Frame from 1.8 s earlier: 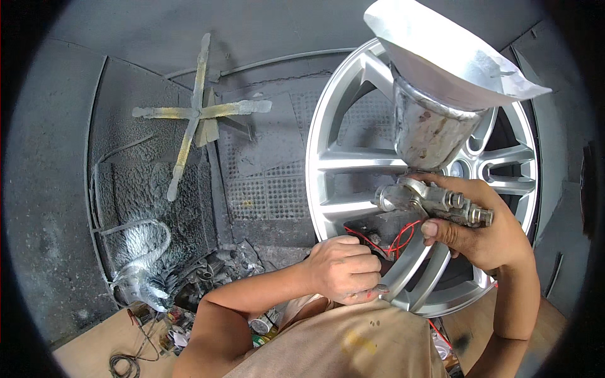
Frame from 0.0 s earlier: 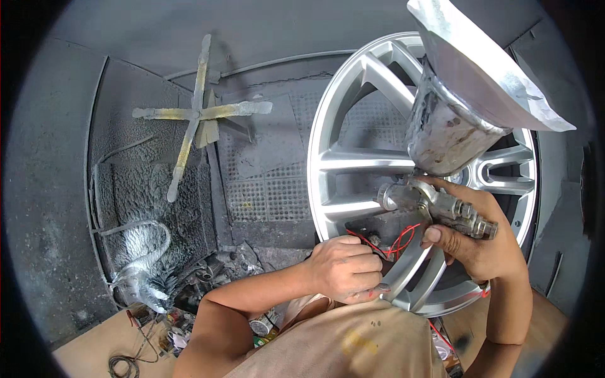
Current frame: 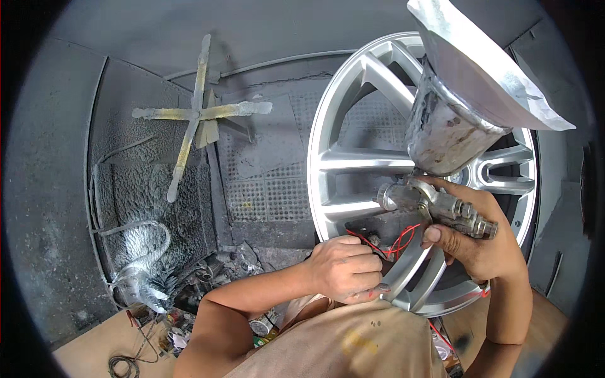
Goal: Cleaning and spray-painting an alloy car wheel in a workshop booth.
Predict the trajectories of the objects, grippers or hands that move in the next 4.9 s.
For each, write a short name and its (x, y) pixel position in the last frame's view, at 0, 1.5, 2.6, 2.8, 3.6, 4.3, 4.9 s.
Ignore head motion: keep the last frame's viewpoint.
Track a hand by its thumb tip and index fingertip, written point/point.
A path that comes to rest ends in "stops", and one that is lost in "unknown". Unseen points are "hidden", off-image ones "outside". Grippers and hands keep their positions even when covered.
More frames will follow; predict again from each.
right hand: (420, 237)/(417, 181) (421, 242)/(413, 192) (423, 229)/(415, 181) stops

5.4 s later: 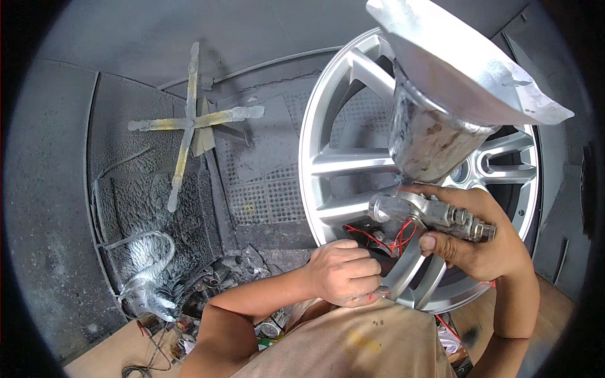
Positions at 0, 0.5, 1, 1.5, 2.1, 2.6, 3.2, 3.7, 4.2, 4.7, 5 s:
silver alloy wheel: (458, 171) (458, 173) (467, 175) (466, 183) (480, 193) (454, 171) (451, 176) (452, 175) (458, 183) (472, 205) (484, 220)
metal spray gun with cup and paper strainer: (428, 200) (437, 215) (476, 304) (476, 329) (480, 332) (476, 328) (475, 324) (471, 313) stops
left hand: (378, 289)/(374, 278) (378, 287)/(369, 280) (367, 257)/(363, 254) (342, 187)/(332, 189) (421, 321)/(425, 315) (358, 256)/(355, 254) (351, 233)/(348, 232) (360, 239)/(355, 236) (379, 269)/(373, 266) (410, 319)/(405, 318) (411, 336)/(406, 330)
right hand: (421, 248)/(405, 201) (434, 263)/(419, 212) (463, 345)/(462, 285) (458, 353)/(469, 317) (459, 355)/(472, 326) (455, 351)/(469, 319) (454, 345)/(467, 313) (450, 334)/(462, 300) stops

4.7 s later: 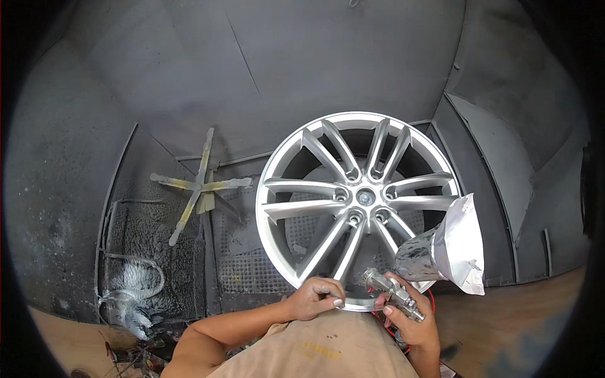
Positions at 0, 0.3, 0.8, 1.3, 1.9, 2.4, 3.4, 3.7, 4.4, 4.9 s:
metal spray gun with cup and paper strainer: (398, 286) (400, 287) (394, 287) (392, 288) (392, 290) (375, 296) (359, 302) (342, 308) (358, 305) (386, 305)
left hand: (341, 301)/(340, 305) (339, 308)/(338, 311) (321, 294)/(319, 296) (318, 300)/(317, 302) (273, 254)/(273, 258) (314, 292)/(312, 287) (288, 239)/(289, 233) (283, 255)/(291, 263) (289, 253)/(291, 252) (275, 224)/(279, 220)
right hand: (385, 307)/(387, 276) (388, 308)/(390, 277) (383, 308)/(384, 278) (380, 311)/(381, 280) (378, 309)/(381, 279) (365, 318)/(364, 291) (320, 290)/(340, 276) (308, 314)/(331, 301) (329, 320)/(356, 294) (366, 319)/(382, 296)

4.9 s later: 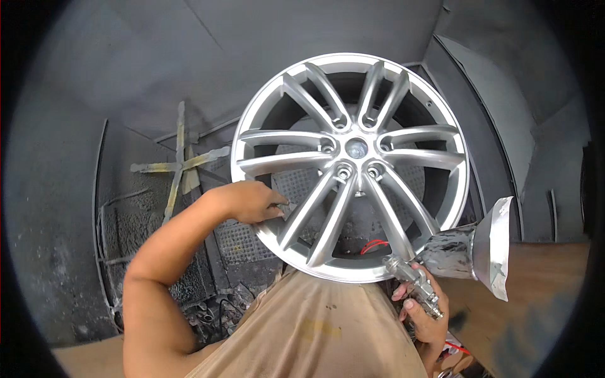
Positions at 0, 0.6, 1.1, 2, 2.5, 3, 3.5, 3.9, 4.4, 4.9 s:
silver alloy wheel: (356, 148) (364, 153) (368, 162) (365, 162) (362, 161) (348, 158) (329, 162) (335, 156) (347, 152) (358, 145)
metal spray gun with cup and paper strainer: (421, 277) (445, 256) (431, 277) (414, 274) (402, 260) (360, 219) (320, 187) (302, 173) (299, 158) (298, 145)
left hand: (273, 219)/(274, 210) (263, 221)/(252, 207) (309, 216)/(305, 196) (370, 276)/(373, 268) (367, 274)/(368, 267) (394, 269)/(393, 252) (386, 233)/(383, 213) (378, 220)/(376, 201) (358, 260)/(355, 249) (346, 268)/(341, 260)
right hand: (406, 299)/(413, 266) (438, 278)/(436, 241) (423, 304)/(413, 268) (414, 302)/(401, 274) (400, 288)/(388, 254) (354, 263)/(343, 211) (312, 227)/(309, 187) (295, 207)/(296, 175) (296, 188)/(290, 162) (293, 167)/(288, 153)

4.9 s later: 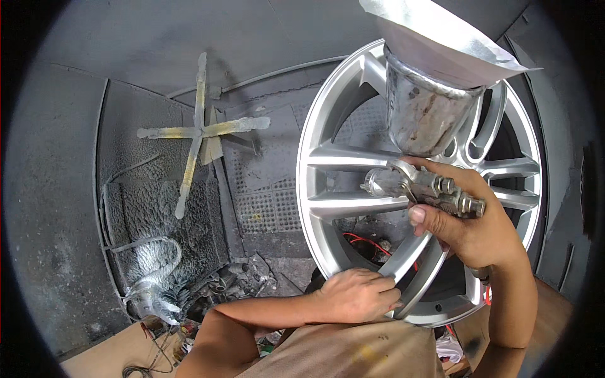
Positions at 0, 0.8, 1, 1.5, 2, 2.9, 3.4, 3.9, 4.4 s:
metal spray gun with cup and paper strainer: (425, 176) (417, 179) (422, 177) (419, 188) (419, 183) (416, 193) (419, 198) (423, 186) (421, 197)
right hand: (412, 213)/(401, 174) (407, 218)/(396, 182) (403, 216)/(398, 169) (405, 227)/(393, 187) (405, 219)/(398, 182) (405, 232)/(392, 193) (410, 239)/(395, 196) (413, 225)/(400, 185) (411, 240)/(398, 197)

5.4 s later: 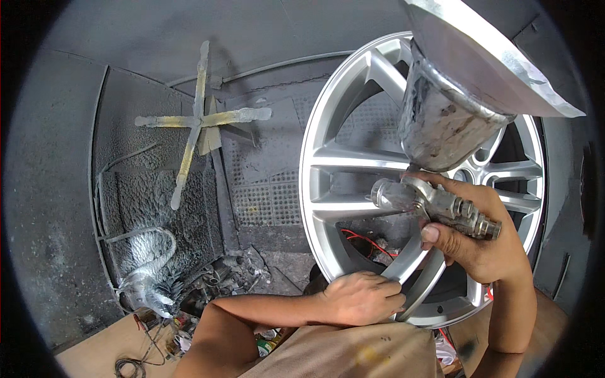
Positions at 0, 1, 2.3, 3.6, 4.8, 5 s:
silver alloy wheel: (461, 177) (460, 178) (465, 221) (410, 275) (466, 239) (489, 231)
metal spray gun with cup and paper strainer: (437, 193) (436, 198) (481, 320) hidden (523, 325) (516, 313)
left hand: (388, 312)/(392, 300) (390, 311)/(393, 299) (411, 313)/(402, 304) (458, 319)/(456, 309) (337, 295)/(348, 288) (390, 247)/(410, 219)
right hand: (421, 235)/(412, 178) (424, 244)/(410, 195) (467, 345)/(477, 305) (484, 319)/(471, 307) (504, 337)/(527, 307) (510, 313)/(521, 302)

